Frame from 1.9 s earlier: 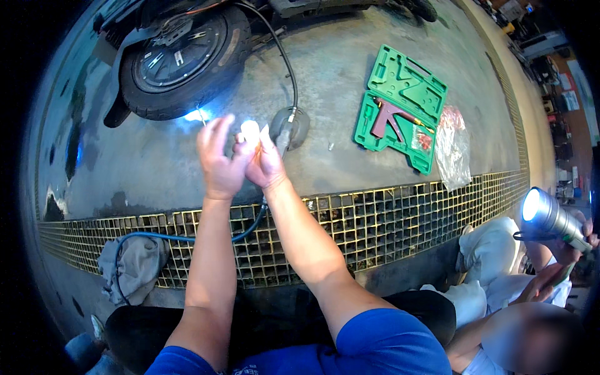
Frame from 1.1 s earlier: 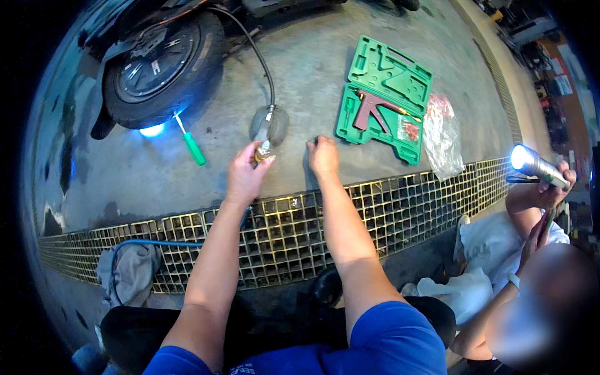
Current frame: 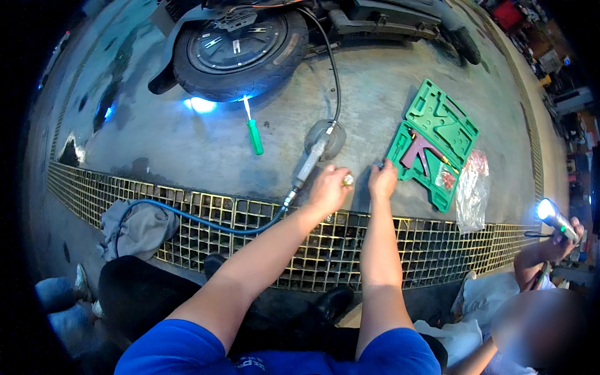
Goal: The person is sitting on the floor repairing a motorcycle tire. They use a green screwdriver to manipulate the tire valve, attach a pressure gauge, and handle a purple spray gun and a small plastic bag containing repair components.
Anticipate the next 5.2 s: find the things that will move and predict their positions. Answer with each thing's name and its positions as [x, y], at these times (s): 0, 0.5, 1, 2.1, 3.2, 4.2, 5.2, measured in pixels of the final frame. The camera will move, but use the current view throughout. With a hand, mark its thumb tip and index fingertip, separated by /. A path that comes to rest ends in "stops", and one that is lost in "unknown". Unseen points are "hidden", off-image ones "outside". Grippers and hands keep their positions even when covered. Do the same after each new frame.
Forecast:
small bottle of yellow lubricant: [347, 181] [368, 157] hidden [368, 154] stops
green-handled screwdriver: [253, 132] [253, 132] [253, 132] [248, 110] [243, 117] [247, 116] [254, 121]
left hand: [351, 187]/[349, 171] [369, 162]/[367, 150] [311, 207]/[310, 200] [231, 81]/[241, 89] [227, 81]/[233, 90] [229, 81]/[234, 90] [231, 78]/[239, 88]
right hand: [380, 165]/[389, 161] [380, 173]/[384, 163] [381, 132]/[381, 124] [250, 113]/[253, 105] [240, 122]/[240, 124] [243, 122]/[241, 123] [254, 119]/[250, 119]

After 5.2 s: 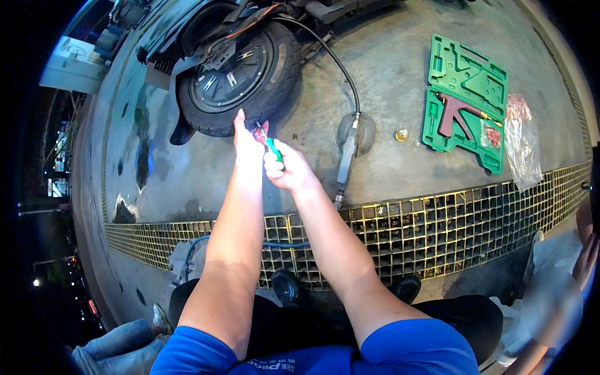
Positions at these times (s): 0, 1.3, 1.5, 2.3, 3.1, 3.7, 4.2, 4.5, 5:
small bottle of yellow lubricant: [401, 135] [401, 135] [401, 135] [401, 135] [402, 134] [274, 123] [267, 121] stops
green-handled screwdriver: [271, 145] [261, 151] [263, 151] [268, 158] stops
left hand: [239, 110]/[251, 115] [239, 112]/[249, 115] [238, 114]/[248, 115] [235, 116]/[247, 114] [247, 110]/[253, 112] [254, 107]/[259, 106] stops
right hand: [273, 141]/[269, 143] [264, 164]/[267, 147] [271, 140]/[272, 133] [259, 125]/[258, 132] [397, 135]/[406, 126] [288, 128]/[283, 112] [285, 122]/[275, 107] stops

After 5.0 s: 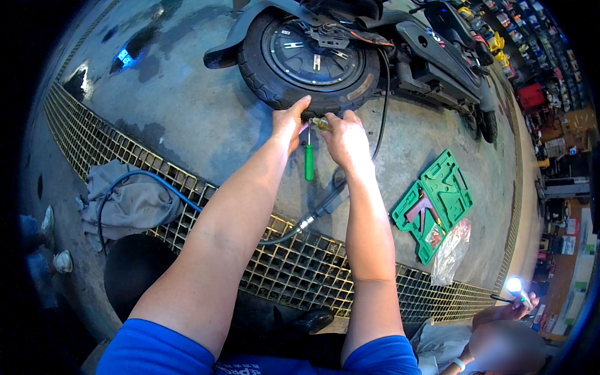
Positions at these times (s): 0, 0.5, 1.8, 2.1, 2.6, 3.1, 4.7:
small bottle of yellow lubricant: [322, 124] [321, 126] [391, 186] stops
green-handled screwdriver: [308, 157] [308, 157] [313, 152] [302, 165] [312, 155] [322, 143] [340, 171]
left hand: [307, 98]/[304, 97] [307, 98]/[304, 97] [294, 91]/[291, 98] [291, 92]/[287, 99] [294, 91]/[290, 97] [293, 92]/[293, 102] [332, 117]/[302, 87]
right hand: [327, 134]/[330, 117] [325, 136]/[330, 119] [293, 148]/[304, 143] [291, 163]/[286, 155] [296, 154]/[298, 147] [302, 140]/[305, 134] [440, 220]/[438, 219]

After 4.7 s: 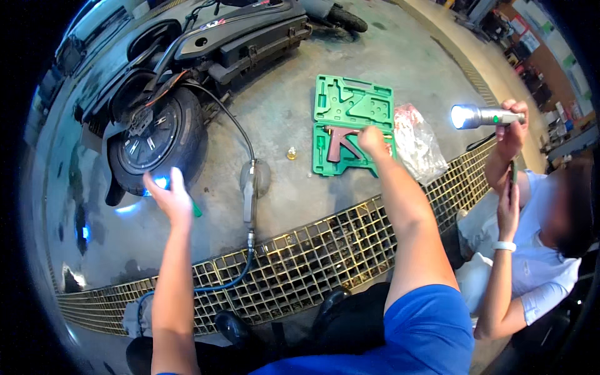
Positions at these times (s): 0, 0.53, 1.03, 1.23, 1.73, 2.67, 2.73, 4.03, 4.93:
purple tire plug gun: [339, 139] [328, 140] [322, 192] [298, 225] [272, 242] [267, 247] [269, 246] [279, 245] [270, 251]
brass nozzle with metal tip: [368, 134] [368, 134] [362, 160] [334, 189] [310, 202] [307, 216] [308, 216] [317, 211] [305, 222]
left hand: [173, 169]/[145, 173] [306, 292]/[304, 277] [307, 238]/[304, 228] [302, 231]/[308, 224] [269, 246]/[280, 234] [260, 250]/[273, 242] [261, 250]/[273, 242] [276, 249]/[284, 242] [262, 252]/[278, 247]
right hand: [360, 133]/[360, 132] [338, 147]/[339, 146] [340, 202]/[340, 196] [318, 240]/[316, 230] [316, 211]/[309, 202] [301, 217]/[298, 212] [302, 217]/[299, 211] [308, 209]/[318, 224] [309, 235]/[300, 223]

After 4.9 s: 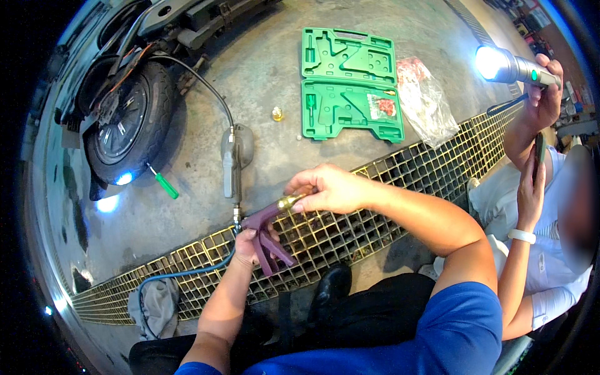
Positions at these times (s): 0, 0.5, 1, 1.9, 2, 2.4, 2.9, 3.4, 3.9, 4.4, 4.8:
purple tire plug gun: [262, 228] [276, 228] [276, 220] [280, 215] [278, 219] [284, 220] [283, 215] [282, 215] [283, 214] [285, 215] [277, 218]
brass nozzle with metal tip: [289, 202] [328, 220] [329, 214] [331, 203] [332, 202] [335, 203] [335, 198] [335, 199] [335, 197] [336, 198] [330, 205]
left hand: [252, 229]/[271, 222] [280, 239]/[281, 225] [281, 225]/[285, 217] [277, 212]/[291, 217] [276, 220]/[288, 219] [278, 234]/[295, 216] [279, 235]/[300, 218] [283, 241]/[301, 225] [259, 211]/[300, 210] [264, 213]/[300, 214] [273, 238]/[292, 219]
right hand: [299, 213]/[290, 198] [323, 239]/[339, 233] [325, 207]/[330, 203] [334, 199]/[340, 195] [332, 215]/[342, 211] [325, 217]/[339, 212] [326, 213]/[341, 209] [327, 214]/[341, 207] [327, 213]/[337, 207] [330, 215]/[337, 207] [329, 221]/[341, 221]

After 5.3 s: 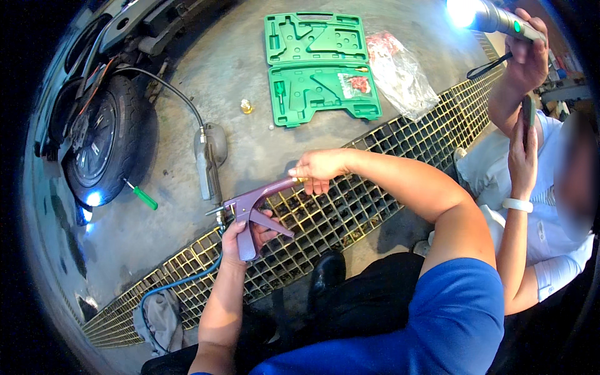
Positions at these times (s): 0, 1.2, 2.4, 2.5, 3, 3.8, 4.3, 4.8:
brass nozzle with metal tip: [300, 177] [296, 171] [307, 138] [311, 108] [312, 86] stops
left hand: [242, 221]/[262, 207] [240, 219]/[260, 203] [240, 218]/[256, 201] [240, 220]/[256, 202] [260, 221]/[270, 204] [257, 222]/[270, 207] [261, 214]/[271, 213] [269, 229]/[271, 229]
right hand: [289, 176]/[300, 186] [289, 171]/[295, 173] [303, 144]/[301, 135] [306, 115]/[308, 108] [320, 79]/[320, 76] [364, 70]/[361, 67] [376, 67]/[373, 68] [365, 92]/[368, 94]

